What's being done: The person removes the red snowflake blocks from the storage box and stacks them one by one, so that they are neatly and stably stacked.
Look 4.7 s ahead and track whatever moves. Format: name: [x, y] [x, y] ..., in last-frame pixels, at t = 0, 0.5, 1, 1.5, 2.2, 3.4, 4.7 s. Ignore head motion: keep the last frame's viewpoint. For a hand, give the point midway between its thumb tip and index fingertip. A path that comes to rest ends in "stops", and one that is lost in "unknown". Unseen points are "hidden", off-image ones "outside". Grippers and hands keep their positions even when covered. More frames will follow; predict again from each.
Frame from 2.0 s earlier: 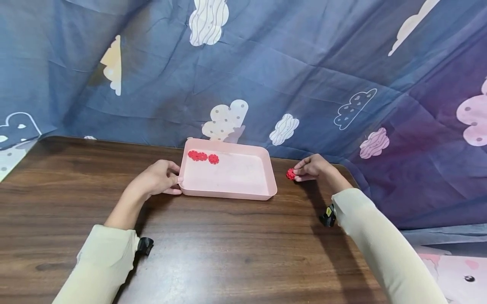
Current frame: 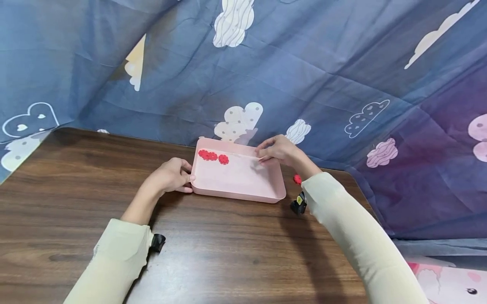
red snowflake block: [223, 159] [223, 159] [224, 159] [222, 159] [232, 156] [276, 157] [299, 178]
right hand: [264, 153] [242, 150] [230, 156] [231, 159] [242, 154] [286, 155] [313, 177]

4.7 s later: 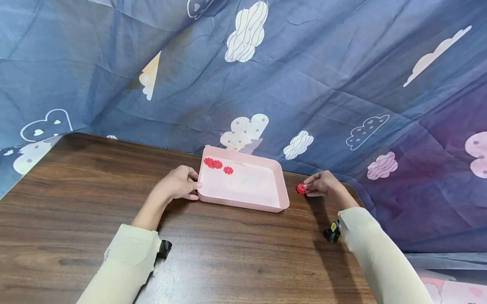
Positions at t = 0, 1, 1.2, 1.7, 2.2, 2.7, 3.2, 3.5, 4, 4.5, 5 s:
red snowflake block: [228, 170] [228, 170] [228, 170] [228, 170] [228, 170] [226, 171] [226, 170] [226, 170] [229, 170] [241, 170] [263, 170]
right hand: [315, 187] [290, 171] [282, 168] [261, 165] [244, 167] [235, 171] [235, 170] [236, 171] [241, 169] [252, 168] [272, 170]

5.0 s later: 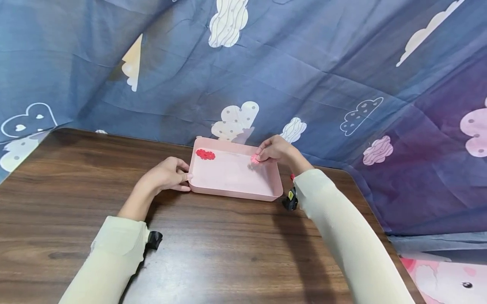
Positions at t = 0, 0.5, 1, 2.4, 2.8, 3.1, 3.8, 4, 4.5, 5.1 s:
red snowflake block: [256, 159] [276, 160] [292, 170] [295, 176] stops
right hand: [265, 158] [287, 160] [303, 170] [307, 173] [286, 165] [279, 160] [250, 153] [240, 151] [219, 152] [217, 156]

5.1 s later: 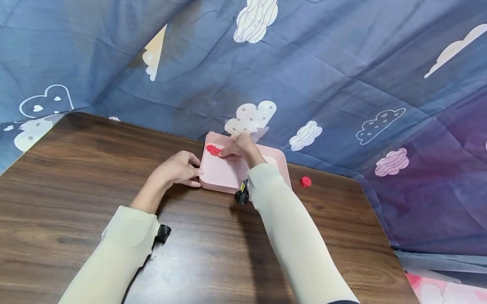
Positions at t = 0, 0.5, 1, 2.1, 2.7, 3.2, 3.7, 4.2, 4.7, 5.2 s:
red snowflake block: [218, 152] [221, 152] [224, 155] [268, 159] [300, 164] [315, 176] [308, 180] stops
right hand: [228, 153] [230, 152] [235, 153] [279, 159] [309, 163] [325, 175] [320, 180] [320, 180] [310, 167] [283, 150]

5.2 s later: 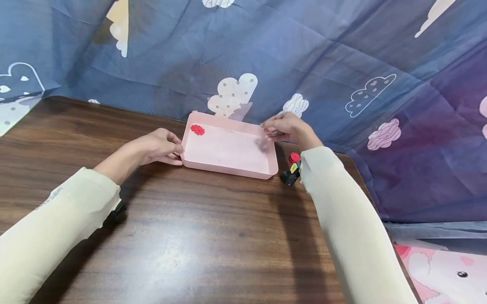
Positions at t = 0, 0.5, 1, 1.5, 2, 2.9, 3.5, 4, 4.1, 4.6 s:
red snowflake block: [199, 131] [199, 131] [199, 131] [198, 130] [198, 129] [218, 128] [248, 130] [279, 139] [284, 142] [297, 150]
right hand: [269, 126] [246, 127] [224, 131] [210, 130] [209, 130] [229, 126] [258, 129] [289, 139] [294, 142] [307, 149]

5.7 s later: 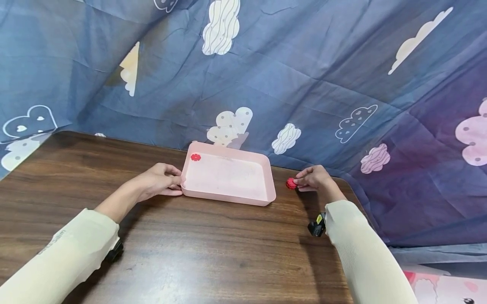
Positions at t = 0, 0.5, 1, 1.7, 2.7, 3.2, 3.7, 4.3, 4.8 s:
right hand: [303, 180] [303, 178] [290, 168] [258, 159] [222, 155] [207, 156] [206, 159] [210, 160] [216, 160]

